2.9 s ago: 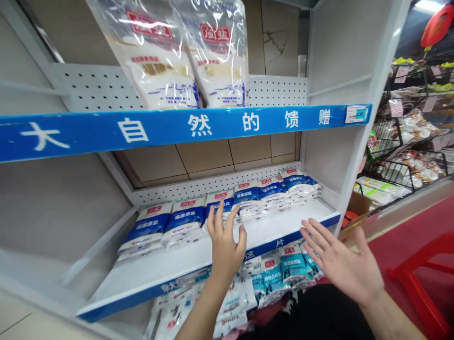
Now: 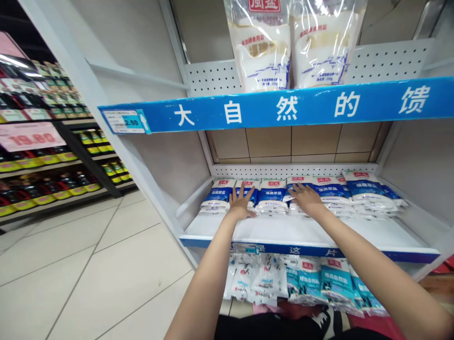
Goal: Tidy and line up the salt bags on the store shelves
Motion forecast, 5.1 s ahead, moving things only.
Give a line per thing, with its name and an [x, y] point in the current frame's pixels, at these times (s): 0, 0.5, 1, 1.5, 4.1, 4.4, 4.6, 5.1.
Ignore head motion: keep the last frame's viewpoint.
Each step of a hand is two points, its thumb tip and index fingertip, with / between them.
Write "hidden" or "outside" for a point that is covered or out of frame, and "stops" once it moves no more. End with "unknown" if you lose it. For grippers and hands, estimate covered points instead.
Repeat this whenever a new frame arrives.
right hand: [297, 196]/[290, 187] [294, 209]/[293, 190] [350, 192]/[359, 180] [369, 175]/[372, 167] unknown

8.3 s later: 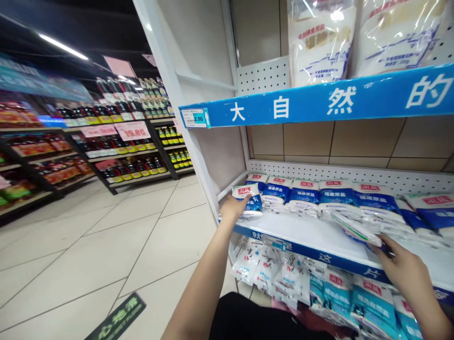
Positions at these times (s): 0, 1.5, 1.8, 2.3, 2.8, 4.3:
small stack of blue and white salt bags: [249, 198] [244, 201] [240, 204] stops
blue and white salt bag: [358, 231] [355, 234] [289, 207] [275, 212] [266, 212] [264, 212]
left hand: [248, 194]/[232, 199] [254, 216]/[242, 199] [280, 219]/[278, 206] [262, 214]/[261, 207] [253, 214]/[253, 210] [312, 270]/[311, 244]
right hand: [372, 245]/[374, 239] [376, 245]/[372, 234] [296, 214]/[297, 207] [281, 214]/[281, 216] [264, 237]/[272, 222] [373, 265]/[366, 244]

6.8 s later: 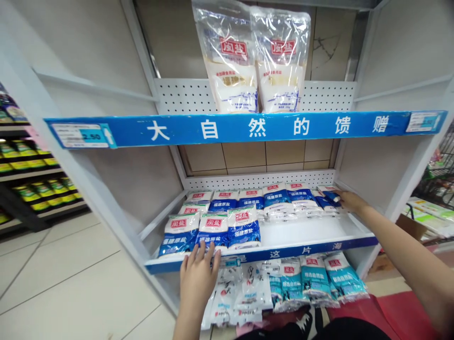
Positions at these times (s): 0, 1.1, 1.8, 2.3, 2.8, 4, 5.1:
blue and white salt bag: [331, 196] [271, 221] stops
blue and white salt bag: hidden [332, 199] [330, 198] [328, 195] [298, 219] stops
blue and white salt bag: hidden [322, 201] [322, 201] [322, 201] [322, 201] [323, 201] [324, 219]
right hand: [340, 200]/[332, 192] [276, 231]/[282, 219] [343, 203]/[332, 194] [340, 191]/[341, 192] [300, 214]/[300, 208] [325, 212]/[330, 206] [322, 220]/[326, 215]

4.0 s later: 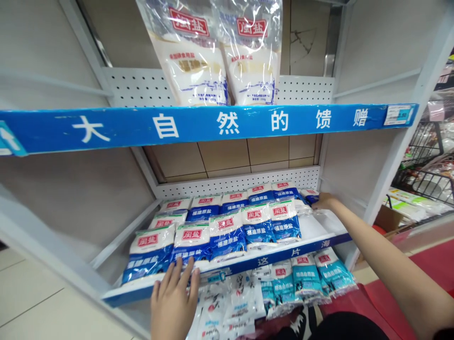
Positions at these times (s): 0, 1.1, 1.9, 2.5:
blue and white salt bag: [311, 197] [312, 216] stops
right hand: [313, 209]/[318, 202] [310, 219]/[314, 212] [312, 215]/[309, 208] [287, 189]/[293, 187]

